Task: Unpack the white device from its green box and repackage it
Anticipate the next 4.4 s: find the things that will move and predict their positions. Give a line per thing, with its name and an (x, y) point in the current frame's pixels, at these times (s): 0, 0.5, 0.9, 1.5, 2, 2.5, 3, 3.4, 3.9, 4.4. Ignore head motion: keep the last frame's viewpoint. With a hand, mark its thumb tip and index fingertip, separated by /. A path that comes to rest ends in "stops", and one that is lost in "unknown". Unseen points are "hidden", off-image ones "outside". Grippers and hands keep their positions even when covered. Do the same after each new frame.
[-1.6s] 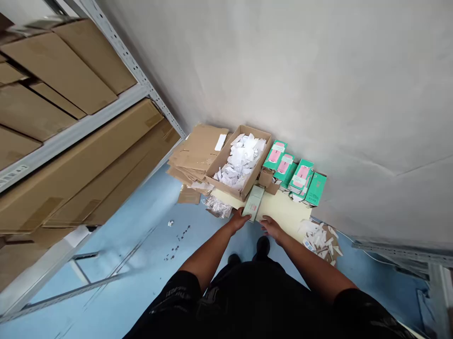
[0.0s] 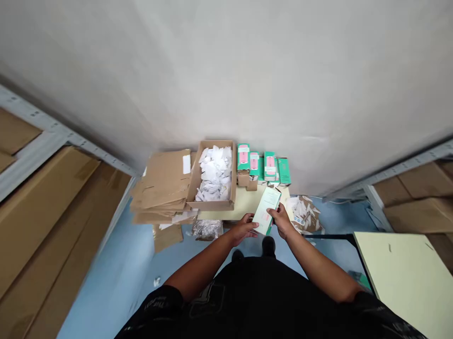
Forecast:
green product box: (267, 210) (332, 247) (408, 301) (446, 311) outside outside outside outside outside outside
left hand: (259, 224)/(257, 218) (336, 260)/(327, 252) (441, 329)/(417, 305) outside outside outside outside outside outside outside
right hand: (268, 209)/(271, 204) (353, 256)/(354, 250) outside outside outside outside outside outside outside outside

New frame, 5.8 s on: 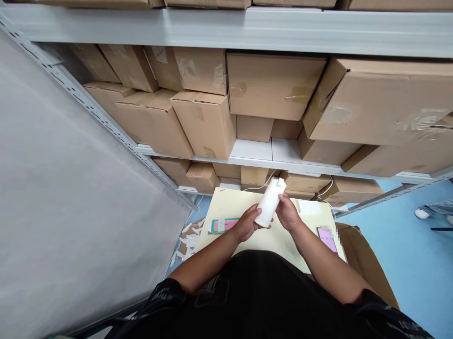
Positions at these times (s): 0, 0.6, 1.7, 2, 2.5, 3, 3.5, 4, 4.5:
white cylindrical device: (270, 202) (274, 202) (299, 204) (294, 206) (276, 218) (270, 229) (270, 235) (269, 237) (267, 231)
left hand: (263, 208)/(266, 207) (267, 209)/(275, 210) (297, 217)/(296, 211) (300, 226)/(287, 211) (267, 221)/(283, 236) (262, 246)/(258, 236) (265, 255)/(263, 235) (268, 257)/(267, 235) (265, 244)/(265, 232)
right hand: (278, 194)/(271, 190) (282, 194)/(275, 191) (308, 192)/(293, 194) (300, 198)/(295, 193) (285, 202)/(274, 209) (274, 217)/(279, 213) (273, 224)/(278, 216) stops

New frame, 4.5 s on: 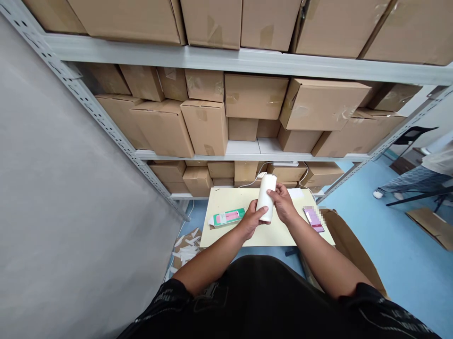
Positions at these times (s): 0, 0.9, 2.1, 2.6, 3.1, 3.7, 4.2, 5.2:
green product box: (228, 218) (228, 218) (231, 217) (236, 215) (257, 205) (254, 204) (255, 208) (260, 202)
white cylindrical device: (266, 198) (265, 199) (270, 203) (272, 201) (279, 197) (277, 196) (272, 187) (274, 188)
left hand: (266, 205)/(264, 202) (260, 202)/(269, 206) (222, 220)/(214, 220) (224, 216)/(222, 209) (250, 211)/(253, 211) (254, 207)/(255, 206) (254, 207)/(260, 207) (258, 206)/(260, 201)
right hand: (268, 190)/(273, 184) (272, 185)/(267, 191) (267, 196)/(271, 194) (270, 194)/(273, 191) (277, 189)/(278, 188) (276, 190)/(275, 187) (273, 184)/(278, 179) (277, 181)/(281, 181)

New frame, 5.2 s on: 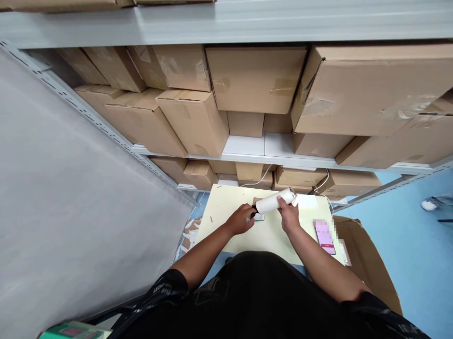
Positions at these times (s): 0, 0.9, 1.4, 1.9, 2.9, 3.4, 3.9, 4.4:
white cylindrical device: (275, 202) (263, 207) (256, 210) (257, 210) (259, 213) stops
right hand: (279, 196)/(286, 193) (258, 212)/(265, 198) (256, 216)/(255, 209) (262, 218)/(254, 201) (265, 221)/(259, 210) (263, 222)/(261, 206) (267, 224)/(265, 219) (264, 224)/(265, 220)

